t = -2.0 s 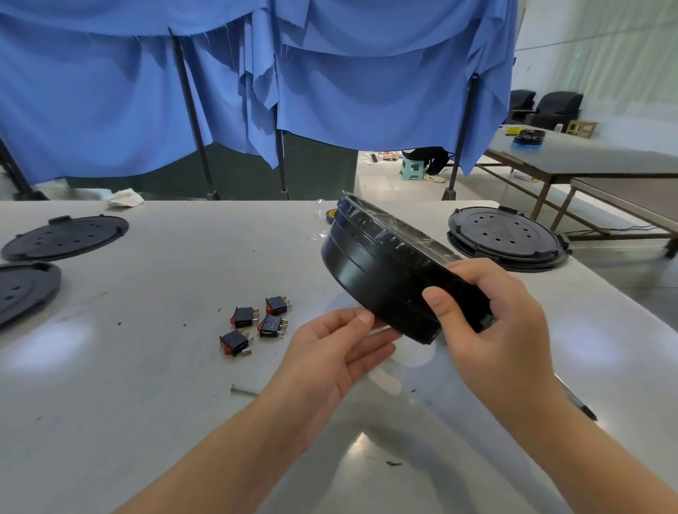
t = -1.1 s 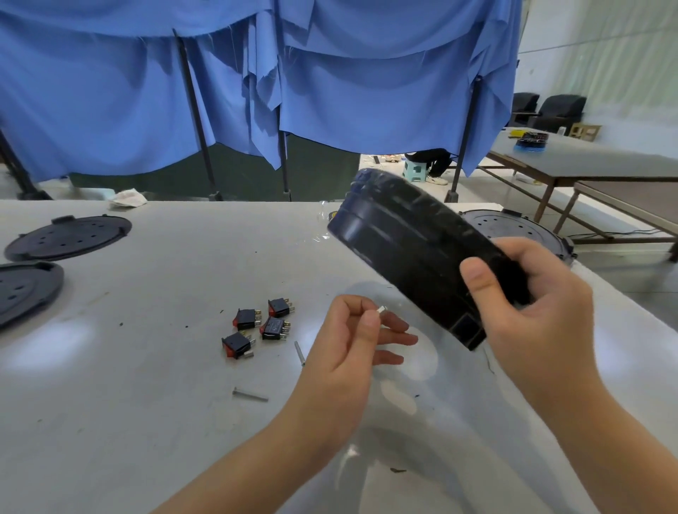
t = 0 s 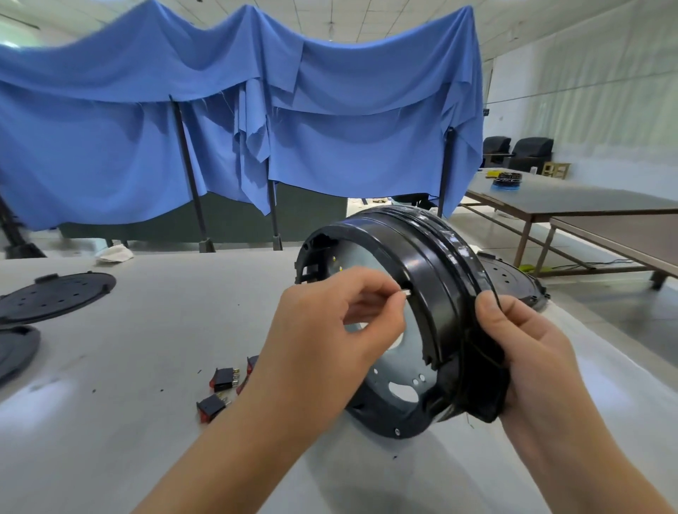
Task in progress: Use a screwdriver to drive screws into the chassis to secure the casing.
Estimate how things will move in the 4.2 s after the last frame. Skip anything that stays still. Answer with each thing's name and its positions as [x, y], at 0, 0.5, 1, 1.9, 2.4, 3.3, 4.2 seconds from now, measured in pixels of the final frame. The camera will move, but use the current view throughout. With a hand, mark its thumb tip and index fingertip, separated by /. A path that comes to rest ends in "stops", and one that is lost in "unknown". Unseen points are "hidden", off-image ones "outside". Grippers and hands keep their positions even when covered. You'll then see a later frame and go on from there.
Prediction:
round black casing with metal chassis: [411, 321] [410, 323] [410, 322] [410, 322] [398, 319] [372, 368] [382, 386]
left hand: [400, 299]/[408, 298] [399, 294]/[404, 293] [402, 296]/[399, 299] [406, 298]/[397, 298] [372, 323]/[370, 332] [354, 421]/[386, 393] [386, 445]/[421, 433]
right hand: [477, 303]/[456, 318] [476, 305]/[453, 316] [474, 306]/[453, 317] [475, 305]/[457, 313] [458, 316]/[448, 325] [436, 427]/[434, 404] [414, 426]/[360, 473]

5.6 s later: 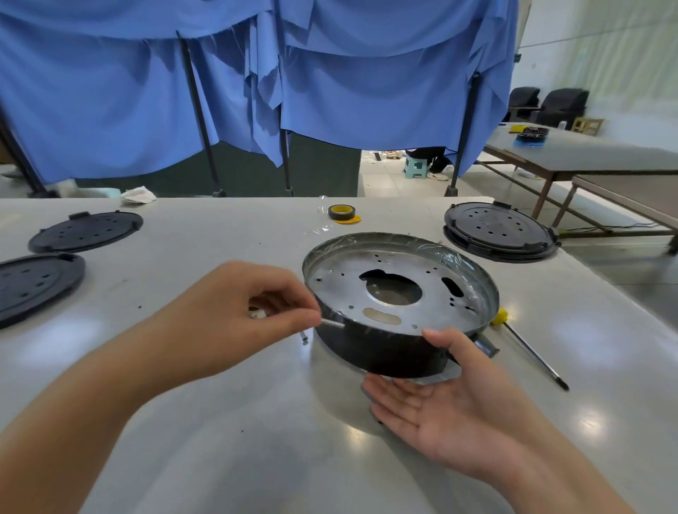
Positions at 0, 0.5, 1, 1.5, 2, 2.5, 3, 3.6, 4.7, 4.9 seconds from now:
round black casing with metal chassis: [400, 302] [421, 293] [410, 286] [408, 284] [407, 286] [402, 284] stops
long silver screw: [331, 322] [361, 333] [388, 343] [389, 350] [389, 348] [389, 345] [386, 346] [383, 347] hidden hidden
left hand: [323, 319]/[326, 318] [402, 305]/[402, 307] [398, 343]/[392, 342] [408, 351]/[402, 348] [407, 353]/[390, 351] [394, 346]/[401, 350] [395, 345]/[395, 345] [386, 350]/[397, 349] [401, 345]/[373, 346] [394, 346]/[379, 349]
right hand: [418, 343]/[370, 372] [410, 402]/[370, 371] [402, 410]/[368, 357] [396, 399]/[368, 363] [404, 405]/[359, 375] [402, 383]/[361, 372] [402, 379]/[357, 371] [401, 379]/[358, 369] [395, 371]/[362, 360] [399, 377]/[359, 363]

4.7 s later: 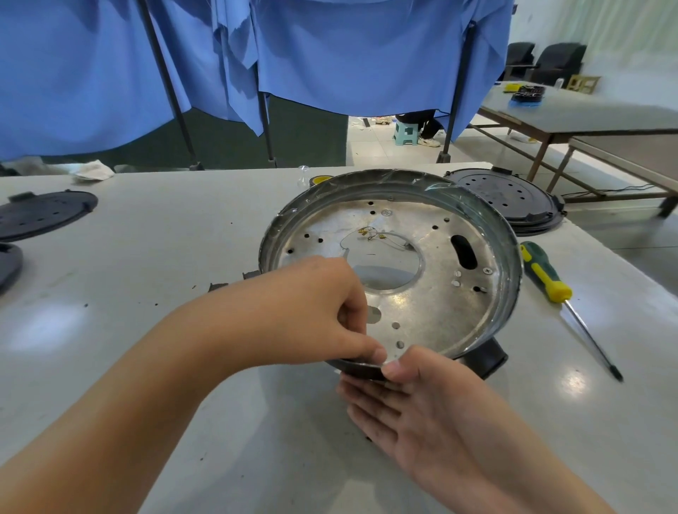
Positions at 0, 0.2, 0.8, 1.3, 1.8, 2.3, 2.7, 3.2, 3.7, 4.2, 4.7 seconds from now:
green and yellow screwdriver: [563, 297] [563, 297] [563, 297] [563, 297] [563, 297] [563, 297] [567, 298] [564, 282] [447, 193] [394, 199] [389, 208]
left hand: [391, 351]/[358, 351] [383, 351]/[366, 355] [385, 311]/[380, 325] [332, 328]/[324, 351] [356, 307]/[369, 342] [347, 317]/[352, 335] [354, 313]/[360, 338] [347, 330]/[346, 326] [333, 339]/[348, 319] [327, 347]/[346, 326] [328, 343]/[347, 324]
right hand: [384, 387]/[345, 368] [389, 400]/[342, 370] [392, 369]/[342, 367] [387, 325]/[334, 354] [404, 318]/[355, 343] [435, 406]/[398, 410] [524, 284]/[551, 302] [533, 254]/[552, 264] [464, 147]/[441, 144] [414, 166]/[383, 142] [408, 183]/[374, 154]

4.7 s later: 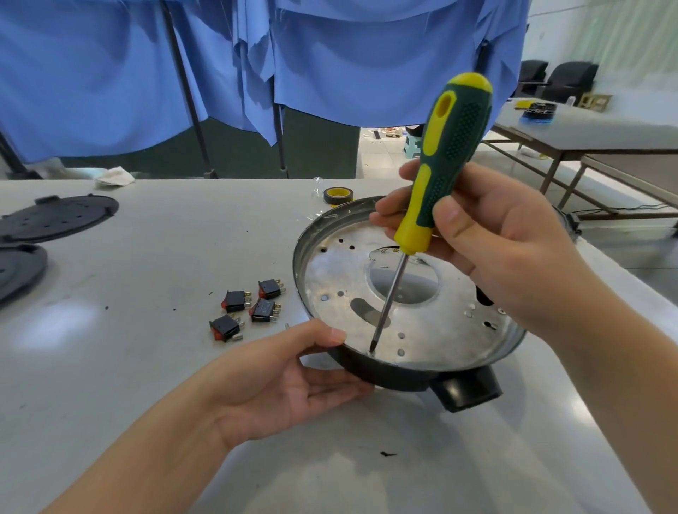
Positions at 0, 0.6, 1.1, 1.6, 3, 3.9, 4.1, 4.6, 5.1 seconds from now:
round black casing with metal chassis: [408, 295] [405, 293] [414, 295] [405, 302] [412, 314] stops
green and yellow screwdriver: [415, 227] [401, 218] [389, 226] [435, 227] [429, 244] [428, 237] [428, 225] [416, 234] [413, 236]
left hand: [348, 355]/[362, 337] [351, 353]/[365, 340] [359, 360]/[362, 338] [355, 334]/[355, 347] [374, 349]/[341, 393] [388, 362]/[373, 344] [386, 372]/[372, 346] [387, 369]/[372, 342] [419, 330]/[419, 312]
right hand: [433, 203]/[401, 173] [345, 233]/[375, 201] [363, 248]/[363, 218] [372, 226]/[380, 214] [360, 232]/[390, 218] [381, 226]/[403, 234] [379, 225]/[400, 232] [362, 253]/[397, 249] [346, 248]/[420, 247]

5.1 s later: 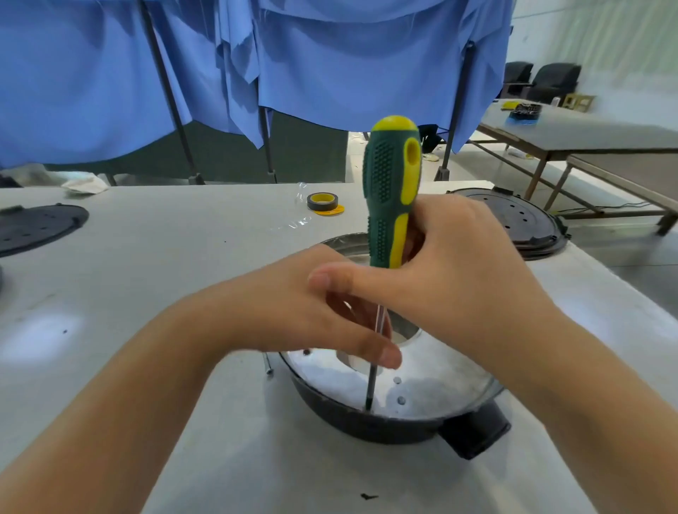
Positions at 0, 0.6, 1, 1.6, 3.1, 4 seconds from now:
green and yellow screwdriver: [385, 265] [381, 274] [385, 280] [382, 274] [378, 275] [385, 292]
left hand: [399, 360]/[399, 341] [389, 332]/[415, 306] [412, 376]/[396, 351] [379, 338]/[406, 338] [376, 334]/[414, 318] [419, 450]/[380, 373]
right hand: [309, 277]/[398, 268] [400, 255]/[355, 203] [379, 296]/[377, 220] [387, 260]/[346, 213] [374, 268]/[364, 202] [386, 157]/[331, 184]

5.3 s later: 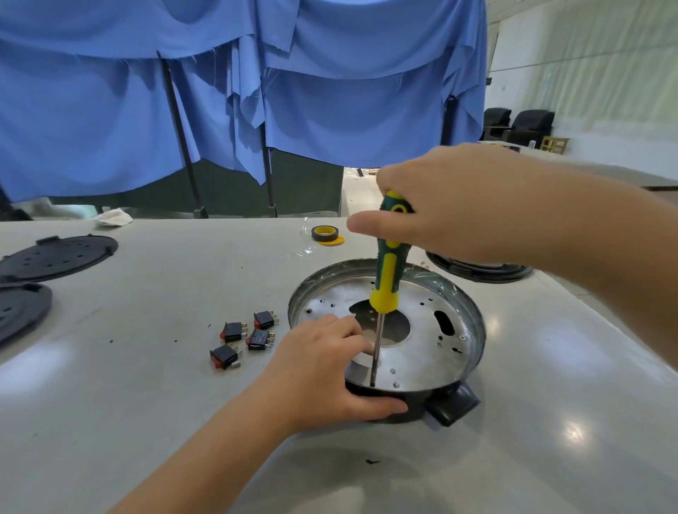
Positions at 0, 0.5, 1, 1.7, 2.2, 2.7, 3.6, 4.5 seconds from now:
green and yellow screwdriver: [386, 290] [391, 290] [376, 291] [387, 288] [381, 290] [387, 289] [375, 292] [372, 291]
right hand: [349, 216]/[408, 212] [351, 207]/[399, 205] [343, 221]/[324, 216] [340, 210]/[395, 222] [375, 229]/[335, 214] [338, 202]/[393, 216] [365, 221]/[323, 223] [358, 229]/[327, 219]

